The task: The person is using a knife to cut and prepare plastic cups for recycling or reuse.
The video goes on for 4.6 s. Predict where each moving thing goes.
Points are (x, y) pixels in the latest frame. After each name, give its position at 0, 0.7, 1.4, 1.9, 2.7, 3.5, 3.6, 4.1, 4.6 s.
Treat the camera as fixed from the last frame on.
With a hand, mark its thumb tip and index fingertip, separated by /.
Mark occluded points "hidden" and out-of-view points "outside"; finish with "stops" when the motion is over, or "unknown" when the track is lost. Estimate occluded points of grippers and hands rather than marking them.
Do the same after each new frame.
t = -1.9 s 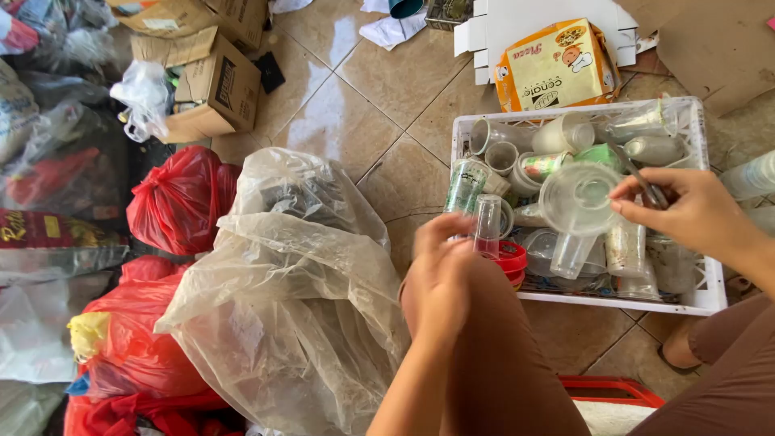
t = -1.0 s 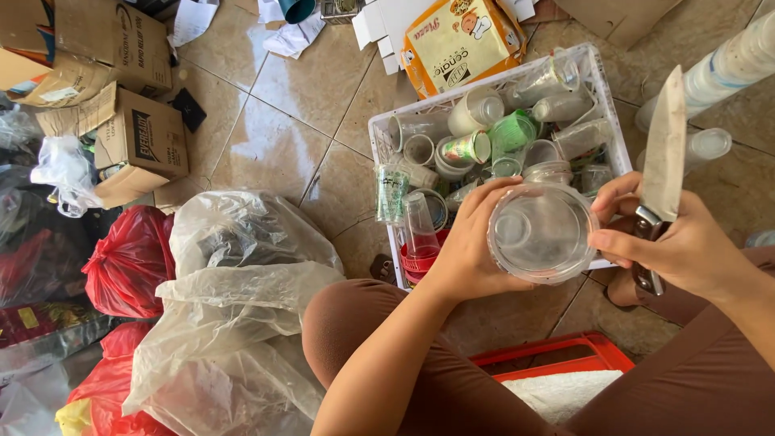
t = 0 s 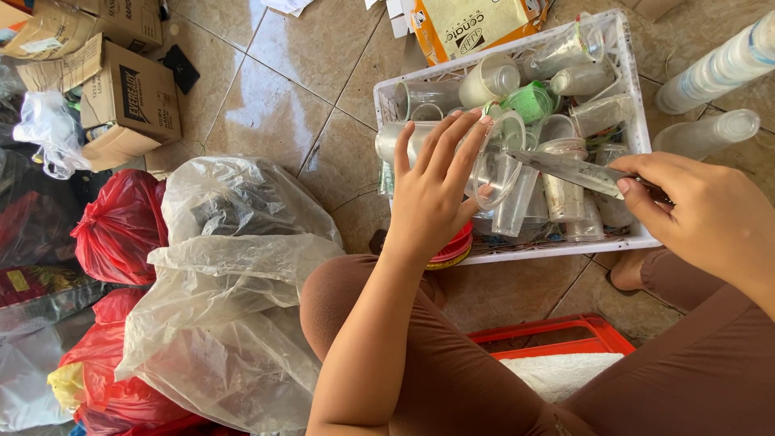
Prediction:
clear plastic cup: (458, 153) (444, 151) (484, 164) (479, 162) (453, 146) (464, 150) (470, 153) (491, 161) (480, 152)
kitchen knife with dark handle: (593, 178) (593, 182) (592, 192) (588, 188) (584, 181) (584, 185) (584, 188) (579, 192) (573, 181)
left hand: (489, 189)/(486, 119) (488, 179)/(474, 116) (514, 193)/(531, 140) (522, 193)/(523, 133) (494, 172)/(475, 113) (513, 176)/(500, 122) (516, 178)/(506, 125) (528, 199)/(553, 140) (523, 177)/(518, 122)
right hand: (626, 187)/(620, 168) (632, 192)/(598, 167) (616, 205)/(581, 171) (612, 201)/(579, 171) (624, 196)/(593, 171) (616, 203)/(584, 171) (613, 204)/(582, 172) (596, 209)/(586, 167) (598, 205)/(588, 173)

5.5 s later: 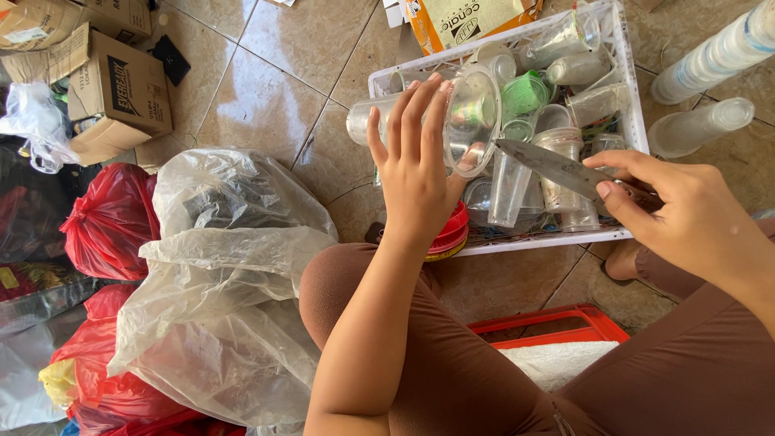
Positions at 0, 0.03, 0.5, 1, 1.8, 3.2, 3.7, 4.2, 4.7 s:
clear plastic cup: (443, 122) (443, 122) (468, 130) (476, 138) (448, 122) (466, 126) (440, 118) (416, 112) (405, 108)
kitchen knife with dark handle: (576, 174) (576, 175) (573, 172) (567, 176) (560, 184) (539, 180) (518, 181) (505, 187) (502, 192)
left hand: (481, 140)/(446, 90) (482, 140)/(447, 90) (517, 151)/(500, 104) (510, 154)/(513, 110) (483, 134)/(452, 94) (507, 150)/(480, 105) (483, 134)/(446, 97) (462, 111)/(416, 87) (448, 103)/(405, 84)
right hand: (604, 197)/(593, 166) (603, 197)/(592, 166) (599, 199)/(589, 164) (588, 203)/(577, 167) (592, 211)/(577, 177) (559, 205)/(548, 174) (547, 207)/(531, 183) (531, 211)/(515, 189) (527, 209)/(510, 190)

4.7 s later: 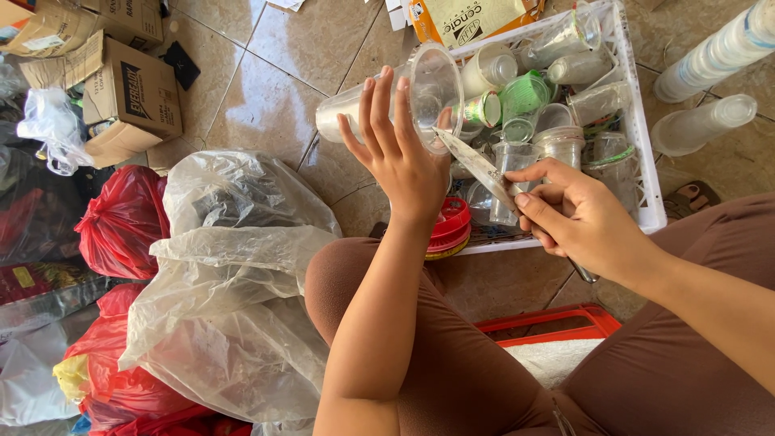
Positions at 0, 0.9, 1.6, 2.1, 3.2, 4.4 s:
clear plastic cup: (404, 107) (424, 104) (557, 206) (557, 220) (565, 270) (562, 273)
kitchen knife with dark handle: (499, 188) (507, 187) (619, 147) (617, 147) (580, 213) (578, 218)
left hand: (447, 102)/(404, 84) (469, 104)/(432, 84) (571, 237)/(527, 158) (578, 245)/(527, 178) (570, 293)/(555, 230) (571, 297)/(559, 229)
right hand: (524, 204)/(507, 186) (517, 188)/(502, 168) (657, 120)/(599, 136) (663, 126)/(614, 135) (599, 181)/(606, 224) (593, 180)/(603, 231)

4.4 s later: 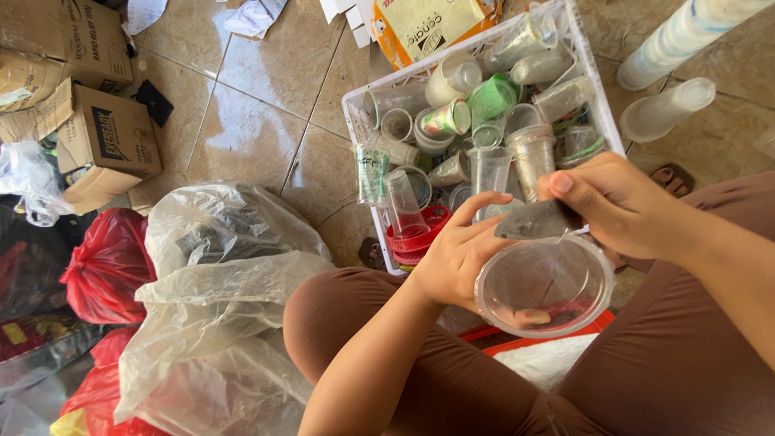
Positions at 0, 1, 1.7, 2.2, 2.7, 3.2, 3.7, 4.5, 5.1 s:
clear plastic cup: (538, 276) (529, 280) (518, 278) (479, 265) (487, 273) (490, 263) (469, 249) (488, 217) (486, 214)
kitchen knife with dark handle: (547, 219) (543, 211) (544, 211) (545, 206) (534, 201) (539, 197) (524, 194) (541, 158) (532, 152)
left hand: (551, 298)/(528, 233) (538, 327)/(536, 238) (526, 336)/(529, 236) (498, 321)/(497, 223) (493, 338)/(498, 220) (488, 327)/(480, 203) (481, 302)/(446, 185) (512, 271)/(454, 162) (509, 266)/(455, 163)
right hand: (556, 182)/(573, 229) (539, 191)/(559, 230) (541, 191)/(579, 228) (540, 181)/(565, 226) (540, 172)/(571, 232) (543, 172)/(571, 235) (536, 174)/(562, 237) (560, 135)/(572, 207) (553, 142)/(563, 212)

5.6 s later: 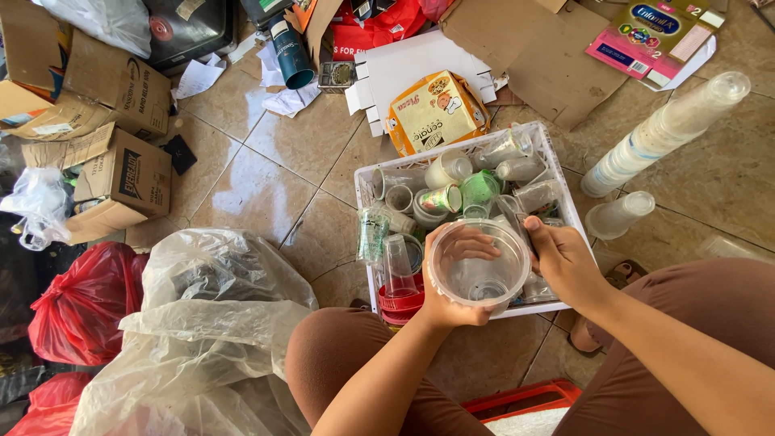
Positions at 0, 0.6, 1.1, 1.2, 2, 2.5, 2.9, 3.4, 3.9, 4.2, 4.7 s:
clear plastic cup: (480, 266) (464, 264) (490, 249) (491, 247) (525, 256) (530, 247) (520, 246) (515, 247) (517, 244) (523, 247) (518, 255)
kitchen knife with dark handle: (518, 228) (510, 242) (511, 203) (512, 198) (580, 207) (592, 193) (587, 192) (581, 185) (586, 180) (584, 182) (584, 221)
left hand: (497, 311)/(455, 225) (472, 286)/(439, 219) (488, 252)/(459, 198) (488, 245)/(461, 197) (554, 315)/(493, 210) (552, 288)/(503, 203) (541, 278)/(505, 203) (532, 280)/(498, 204) (531, 279)/(502, 204) (538, 276)/(505, 204) (533, 279)/(510, 249)
right hand: (532, 214)/(537, 270) (521, 227)/(534, 281) (532, 200)/(530, 249) (530, 197)/(527, 246) (586, 194)/(567, 249) (607, 187)/(573, 223) (622, 171)/(567, 216) (619, 168)/(559, 225) (621, 166)/(562, 220) (620, 168)/(564, 223) (614, 197)/(576, 253)

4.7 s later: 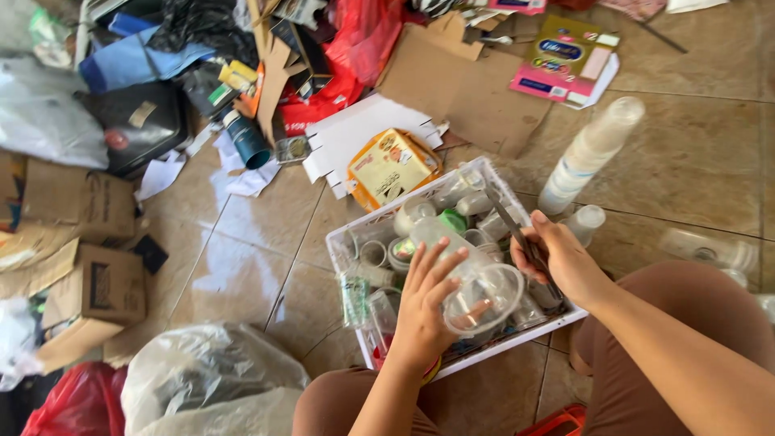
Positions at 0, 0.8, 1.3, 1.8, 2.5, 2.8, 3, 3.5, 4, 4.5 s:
clear plastic cup: (469, 281) (482, 341) (478, 342) (481, 348) (485, 351) (480, 349) (479, 349) (481, 349) (476, 345) (471, 340)
kitchen knife with dark handle: (521, 237) (485, 319) (481, 319) (478, 314) (481, 315) (482, 310) (483, 308) (484, 305) (492, 301) (490, 297)
left hand: (489, 301)/(458, 278) (488, 368)/(469, 332) (485, 363)/(470, 325) (492, 378)/(464, 328) (493, 384)/(467, 329) (488, 383)/(458, 322) (489, 383)/(458, 320) (489, 387)/(463, 321) (485, 387)/(446, 306) (481, 383)/(444, 303)
right hand: (538, 212)/(523, 268) (489, 282)/(507, 310) (480, 291)/(509, 317) (479, 291)/(506, 322) (481, 291)/(512, 325) (483, 288)/(520, 318) (483, 286)/(520, 317) (483, 283)/(521, 316) (487, 280)/(527, 301) (488, 275)/(521, 309)

